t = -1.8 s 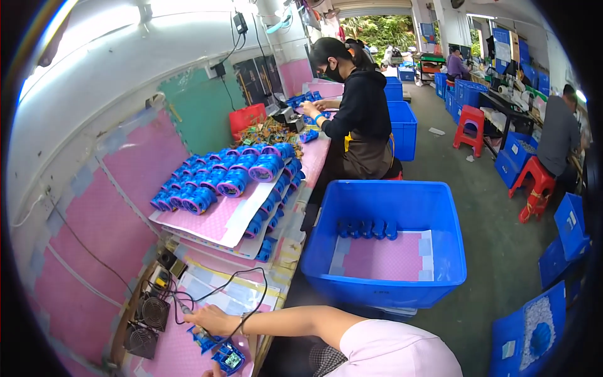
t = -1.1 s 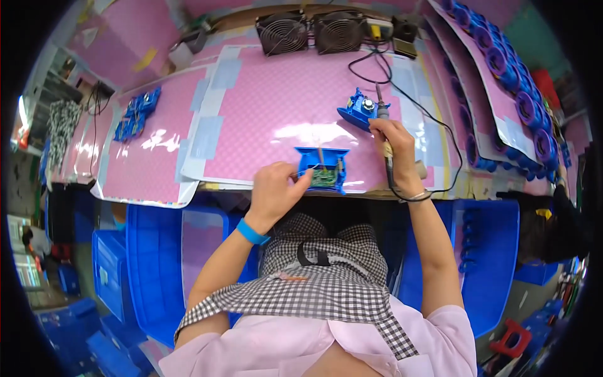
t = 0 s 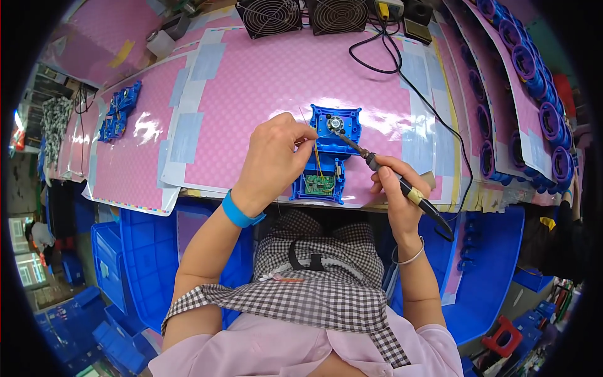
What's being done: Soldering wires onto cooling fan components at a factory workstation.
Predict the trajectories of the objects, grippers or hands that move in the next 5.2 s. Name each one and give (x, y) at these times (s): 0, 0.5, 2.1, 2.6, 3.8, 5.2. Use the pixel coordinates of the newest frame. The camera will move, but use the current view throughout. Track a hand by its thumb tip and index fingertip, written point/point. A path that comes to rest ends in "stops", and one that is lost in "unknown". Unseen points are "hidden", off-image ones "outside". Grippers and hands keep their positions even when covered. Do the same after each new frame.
soldering iron: (388, 175) (387, 176) (408, 168) (411, 169) (404, 171) (395, 171)
left hand: (307, 142)/(310, 136) (309, 141)/(312, 138) (309, 127)/(298, 124) (311, 130)/(299, 132) (333, 143)/(333, 138) (323, 135)/(321, 128)
right hand: (383, 169)/(378, 158) (381, 170)/(377, 158) (403, 162)/(398, 152) (406, 163)/(401, 154) (397, 166)/(392, 156) (387, 165)/(383, 155)

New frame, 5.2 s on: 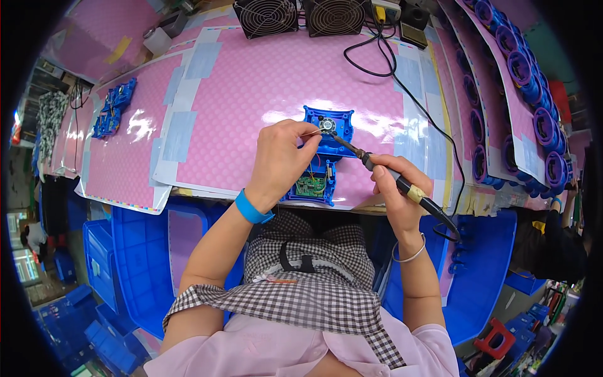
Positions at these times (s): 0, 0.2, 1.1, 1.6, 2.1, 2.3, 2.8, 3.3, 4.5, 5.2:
soldering iron: (386, 173) (384, 172) (427, 174) (468, 151) (469, 205) (458, 188) (457, 202) (444, 203) (443, 217) (452, 208)
blue housing with circuit board: (312, 183) (312, 183) (312, 183) (284, 155) (133, 93) hidden hidden hidden hidden hidden
blue cover with round component: (329, 128) (329, 128) (329, 128) (328, 120) (148, 80) hidden hidden hidden hidden hidden
left hand: (315, 137)/(314, 130) (316, 139)/(315, 132) (316, 132)/(310, 121) (318, 151)/(310, 151) (142, 92)/(141, 90) (152, 86)/(148, 84) (204, 88)/(210, 82) (201, 91)/(206, 86) (199, 109)/(204, 93) (203, 106)/(207, 88)
right hand: (379, 168)/(375, 157) (375, 166)/(370, 156) (427, 175)/(426, 157) (469, 153)/(466, 128) (459, 199)/(459, 184) (447, 176)/(451, 155) (452, 192)/(461, 171) (443, 191)/(447, 175) (433, 202)/(444, 192) (445, 194)/(453, 184)

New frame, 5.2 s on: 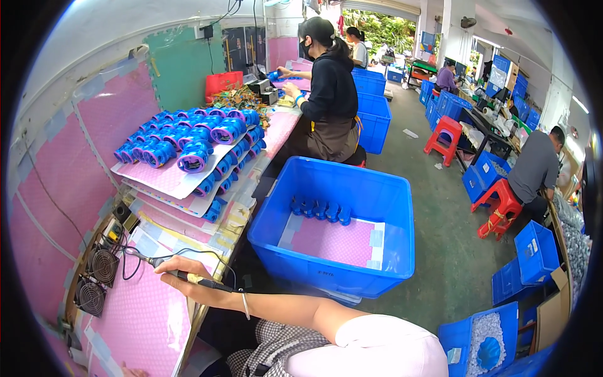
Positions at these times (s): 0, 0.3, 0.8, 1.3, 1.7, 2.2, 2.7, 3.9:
soldering iron: (177, 273) (180, 263) (178, 263) (174, 262) (176, 263) (198, 226) (206, 174) (157, 286)
blue housing with circuit board: (194, 157) (194, 157) (194, 157) (194, 157) (194, 157) (194, 157) (186, 156) (166, 312)
left hand: (129, 371)/(121, 363) (129, 371)/(121, 363) (129, 371)/(121, 365) (124, 374)/(119, 364) (126, 372)/(121, 363) (124, 369)/(122, 362) (131, 369)/(130, 362) (231, 311)/(233, 311)
right hand: (164, 279)/(158, 273) (164, 268)/(159, 260) (162, 267)/(157, 260) (160, 266)/(155, 261) (161, 267)/(157, 262) (176, 215)/(173, 210) (202, 165)/(203, 154) (171, 305)/(164, 299)

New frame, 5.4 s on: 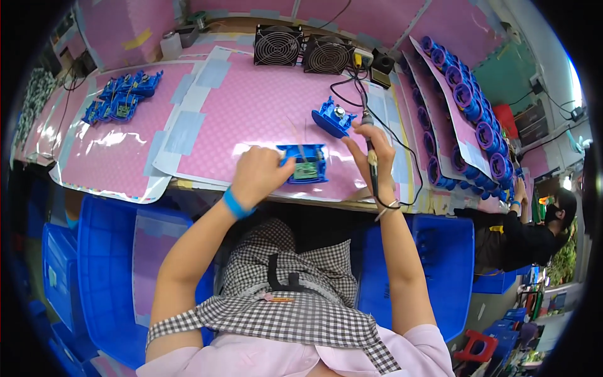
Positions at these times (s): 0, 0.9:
soldering iron: (370, 146) (368, 166)
blue cover with round component: (334, 118) (313, 126)
left hand: (291, 163)/(271, 169) (283, 132)/(285, 129)
right hand: (347, 136)/(356, 128) (369, 164)/(361, 158)

